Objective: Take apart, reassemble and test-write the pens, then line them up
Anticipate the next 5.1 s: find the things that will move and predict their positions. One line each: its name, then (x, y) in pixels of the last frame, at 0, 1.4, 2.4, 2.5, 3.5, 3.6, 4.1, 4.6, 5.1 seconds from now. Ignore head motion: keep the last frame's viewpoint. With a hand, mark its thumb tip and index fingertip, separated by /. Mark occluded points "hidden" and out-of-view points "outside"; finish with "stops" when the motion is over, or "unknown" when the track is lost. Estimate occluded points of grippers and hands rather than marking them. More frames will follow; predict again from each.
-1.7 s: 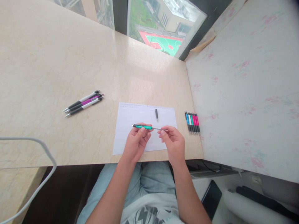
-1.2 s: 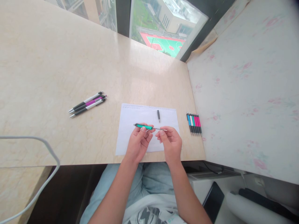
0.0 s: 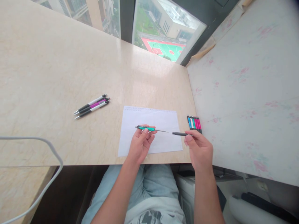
teal click pen: (148, 129) (152, 131) (154, 132) (153, 131) (152, 133) (151, 132) (151, 131) (151, 132) (152, 134)
black pen grip with silver tip: (179, 134) (166, 133) (168, 135) (167, 134) (166, 135) (165, 134) (165, 134) (165, 135) (165, 139)
left hand: (149, 129)/(147, 127) (153, 132)/(152, 130) (155, 134)/(155, 131) (154, 133)/(154, 130) (153, 133)/(153, 131) (153, 133)/(152, 130) (153, 132)/(152, 130) (153, 133)/(152, 131) (154, 136)/(154, 133)
right hand: (187, 136)/(186, 133) (171, 136)/(172, 135) (179, 134)/(174, 138) (179, 134)/(174, 133) (173, 134)/(170, 142) (173, 134)/(169, 136) (170, 137)/(168, 131) (169, 136)/(167, 138) (170, 137)/(169, 148)

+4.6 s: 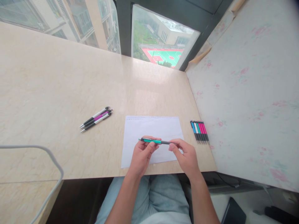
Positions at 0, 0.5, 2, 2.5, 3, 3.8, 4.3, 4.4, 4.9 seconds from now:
teal click pen: (153, 141) (154, 144) (187, 142) (189, 142) (189, 143) (190, 143) (190, 144) (194, 147) (174, 130)
black pen grip with silver tip: (167, 143) (167, 147) (175, 148) (176, 148) (177, 150) (176, 150) (177, 150) (180, 151) (160, 123)
left hand: (155, 142)/(154, 139) (156, 145)/(156, 143) (150, 140)/(151, 140) (150, 140)/(152, 139) (151, 141)/(153, 140) (151, 140)/(152, 140) (151, 140)/(153, 140) (151, 141)/(153, 140) (145, 140)/(149, 135)
right hand: (171, 145)/(169, 146) (173, 145)/(172, 157) (197, 135)/(194, 145) (201, 135)/(195, 145) (200, 137)/(196, 147) (201, 137)/(196, 147) (203, 138)/(198, 142) (199, 138)/(198, 135) (166, 120)/(160, 124)

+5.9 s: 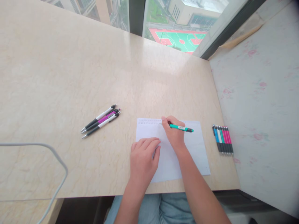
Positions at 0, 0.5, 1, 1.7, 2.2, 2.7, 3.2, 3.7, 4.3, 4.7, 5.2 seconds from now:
teal click pen: (178, 128) (177, 128) (179, 127) (178, 127) (181, 126) (180, 127) (178, 127) (192, 126) (198, 123) (203, 139) (202, 138)
black pen grip with silver tip: (167, 124) (167, 125) (169, 124) (168, 124) (170, 125) (169, 125) (168, 125) (174, 123) (190, 139) (194, 156) (194, 155)
right hand: (164, 118)/(168, 128) (163, 118)/(166, 128) (165, 117)/(168, 127) (164, 117)/(167, 128) (165, 117)/(167, 127) (165, 117)/(168, 128) (164, 117)/(168, 128) (178, 114)/(172, 124) (199, 124)/(188, 121) (202, 142)/(205, 130) (201, 141)/(204, 128)

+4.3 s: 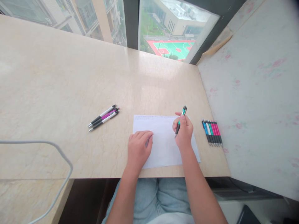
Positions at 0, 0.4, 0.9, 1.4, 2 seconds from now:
teal click pen: (183, 115) (190, 130) (190, 129) (200, 128) (199, 128)
black pen grip with silver tip: (178, 129) (183, 145) (183, 145) (198, 139) hidden
right hand: (183, 115)/(176, 115) (188, 131)/(192, 123) (187, 131)/(192, 122) (200, 134)/(202, 127) (198, 135)/(198, 136)

